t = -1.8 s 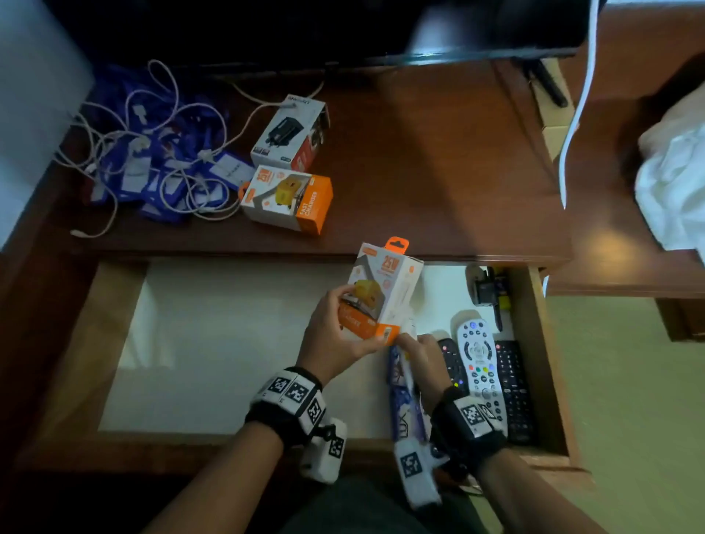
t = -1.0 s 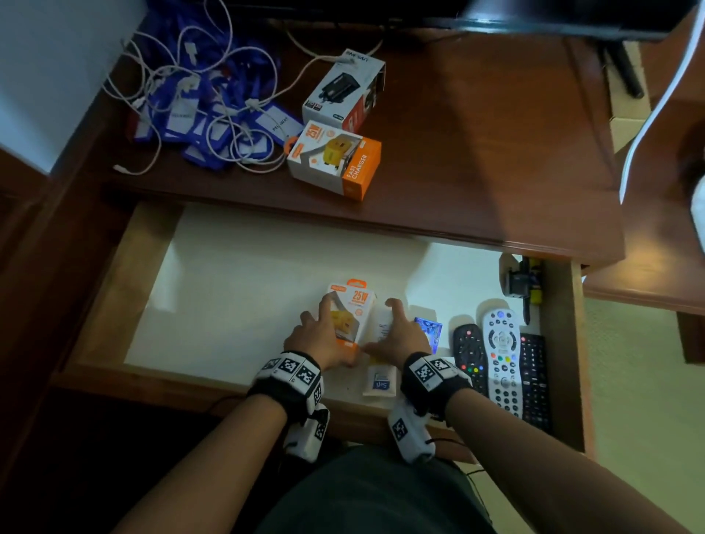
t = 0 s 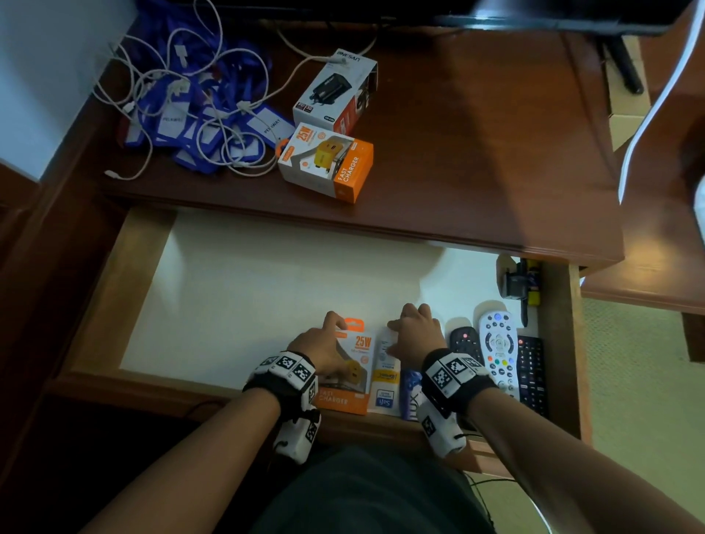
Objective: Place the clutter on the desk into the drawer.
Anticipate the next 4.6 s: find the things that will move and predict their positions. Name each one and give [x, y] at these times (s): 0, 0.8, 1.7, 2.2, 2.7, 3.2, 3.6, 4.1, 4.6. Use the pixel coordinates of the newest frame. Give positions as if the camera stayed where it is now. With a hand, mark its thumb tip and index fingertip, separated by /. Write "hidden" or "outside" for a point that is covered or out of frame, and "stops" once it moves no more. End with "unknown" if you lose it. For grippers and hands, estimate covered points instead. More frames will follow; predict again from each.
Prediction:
orange and white charger box: [326, 162] [326, 162] [334, 160] [337, 187] [329, 200] [367, 231] [322, 297] [275, 336] [280, 338]
white box with black charger picture: [336, 91] [336, 91] [336, 91] [344, 84] [350, 88] [278, 217] [238, 277] [227, 304] [238, 304]
left hand: [351, 372]/[342, 329] [328, 334]/[330, 320] [327, 158]/[326, 135] [348, 122]/[324, 91] [342, 118]/[320, 82] [280, 258]/[246, 234] [232, 304]/[204, 280] [229, 337]/[204, 296] [257, 340]/[249, 297]
right hand: [388, 343]/[389, 328] [365, 346]/[356, 327] [345, 184]/[347, 146] [334, 215]/[339, 175] [336, 239]/[352, 199] [360, 269]/[391, 242] [325, 316]/[349, 310] [262, 358]/[298, 340] [320, 347]/[340, 335]

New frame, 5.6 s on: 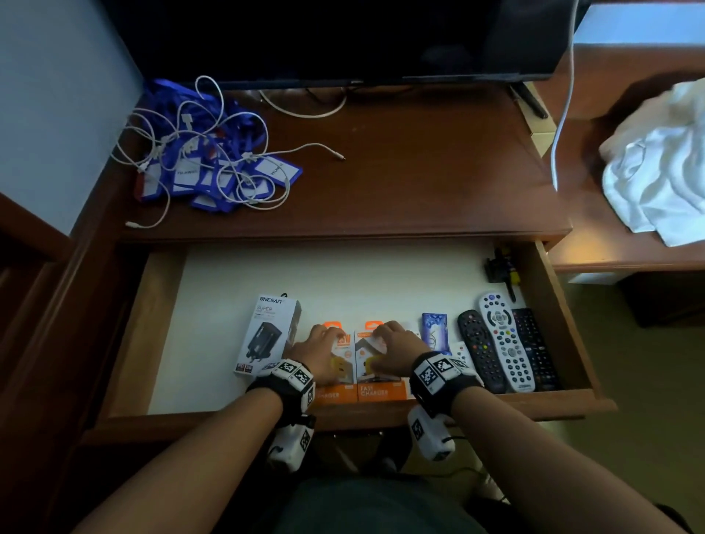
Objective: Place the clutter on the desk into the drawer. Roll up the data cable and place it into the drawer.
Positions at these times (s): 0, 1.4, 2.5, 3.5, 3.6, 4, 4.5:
orange and white charger box: [379, 366] [379, 368] [374, 340] stops
orange and white charger box: [338, 366] [336, 348] stops
white box with black charger picture: [268, 335] [290, 361] [287, 343] stops
white data cable: [152, 156] [152, 156] [152, 156] [157, 94] [151, 83] [151, 96] [161, 65]
left hand: [340, 381]/[343, 333] [298, 380]/[270, 358] [249, 262]/[244, 259] [131, 76]/[146, 85] [126, 66]/[143, 76] [123, 77]/[139, 92] [120, 27]/[147, 42]
right hand: [370, 362]/[374, 331] [365, 352]/[365, 329] [324, 233]/[335, 209] [306, 256]/[332, 205] [306, 257]/[330, 205] [309, 263]/[329, 205] [307, 241]/[327, 207]

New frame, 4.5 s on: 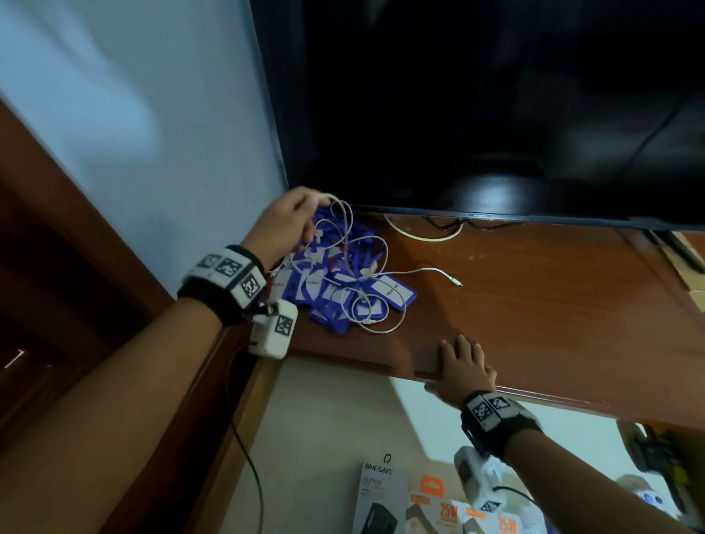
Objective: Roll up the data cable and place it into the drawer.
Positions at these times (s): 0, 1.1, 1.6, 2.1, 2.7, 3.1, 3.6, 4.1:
white data cable: [331, 215] [357, 255] [411, 239] [389, 176] [413, 183] [481, 157] [479, 267] [427, 282]
left hand: [315, 195]/[331, 204] [291, 303]/[298, 310] [252, 281]/[253, 290] [286, 167]/[305, 180] [361, 211]/[368, 229] [347, 303]/[346, 318] [320, 294]/[329, 301] [330, 280]/[322, 295]
right hand: [419, 380]/[443, 342] [430, 228]/[418, 250] [544, 232]/[520, 241] [423, 272]/[443, 252] [448, 192]/[445, 223] [523, 160]/[493, 175] [543, 188]/[504, 200] [448, 264]/[445, 297]

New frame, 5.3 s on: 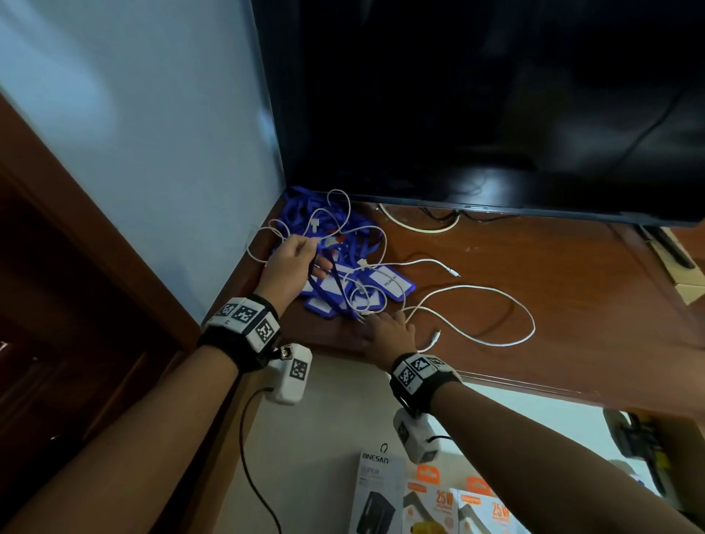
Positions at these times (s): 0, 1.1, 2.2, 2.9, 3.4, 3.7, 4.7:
white data cable: [468, 308] [467, 310] [498, 370] [423, 442] [434, 426] [426, 405] [412, 419]
left hand: [311, 237]/[318, 247] [296, 258]/[306, 264] [493, 402]/[462, 437] [381, 369]/[402, 400] [421, 415]/[438, 464] [390, 391]/[389, 449] [405, 406]/[415, 442]
right hand: [360, 337]/[364, 323] [389, 333]/[412, 356] [496, 423]/[511, 437] [466, 492]/[480, 505] [465, 405]/[475, 434] [457, 417]/[474, 446] [433, 444]/[429, 464]

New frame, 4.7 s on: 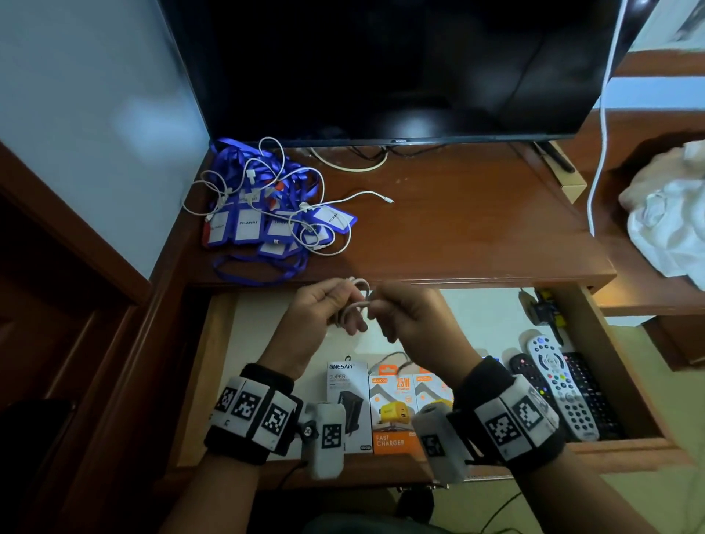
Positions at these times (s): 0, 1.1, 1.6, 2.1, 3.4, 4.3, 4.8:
white data cable: [359, 301] [319, 277] [290, 261] [275, 259] [361, 306] [304, 282] [355, 313]
left hand: [350, 283]/[362, 308] [285, 250]/[276, 286] [240, 242]/[251, 270] [231, 245]/[245, 266] [346, 284]/[359, 313] [279, 266]/[293, 288] [351, 292]/[368, 315]
right hand: [375, 303]/[374, 319] [377, 312]/[391, 330] [405, 293]/[394, 292] [374, 328]/[390, 335] [387, 273]/[401, 315] [380, 345]/[390, 356] [369, 311]/[372, 335]

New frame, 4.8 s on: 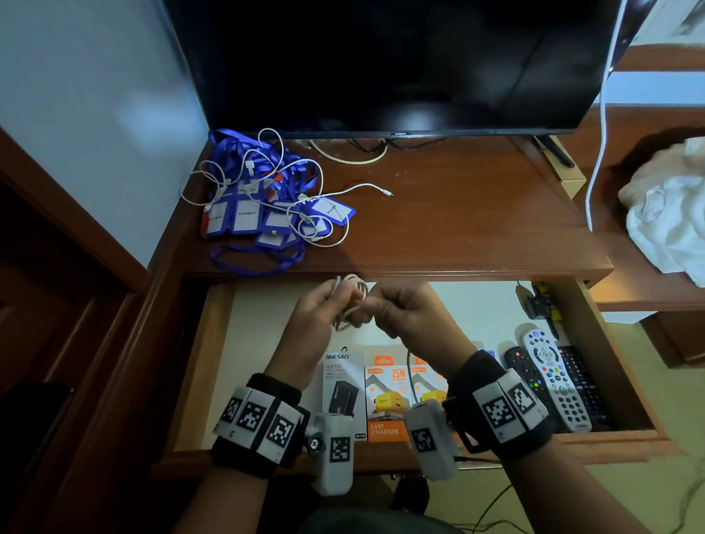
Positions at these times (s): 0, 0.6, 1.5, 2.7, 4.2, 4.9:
white data cable: [349, 299] [334, 300] [353, 303] [364, 318] [359, 305] [357, 317]
left hand: [345, 279]/[363, 302] [324, 279]/[328, 305] [364, 298]/[359, 327] [354, 325]/[357, 309] [353, 302]/[356, 290] [354, 310]/[352, 295]
right hand: [363, 298]/[366, 321] [383, 307]/[392, 319] [354, 325]/[357, 333] [376, 318]/[386, 324] [367, 297]/[357, 303] [358, 325]/[359, 324]

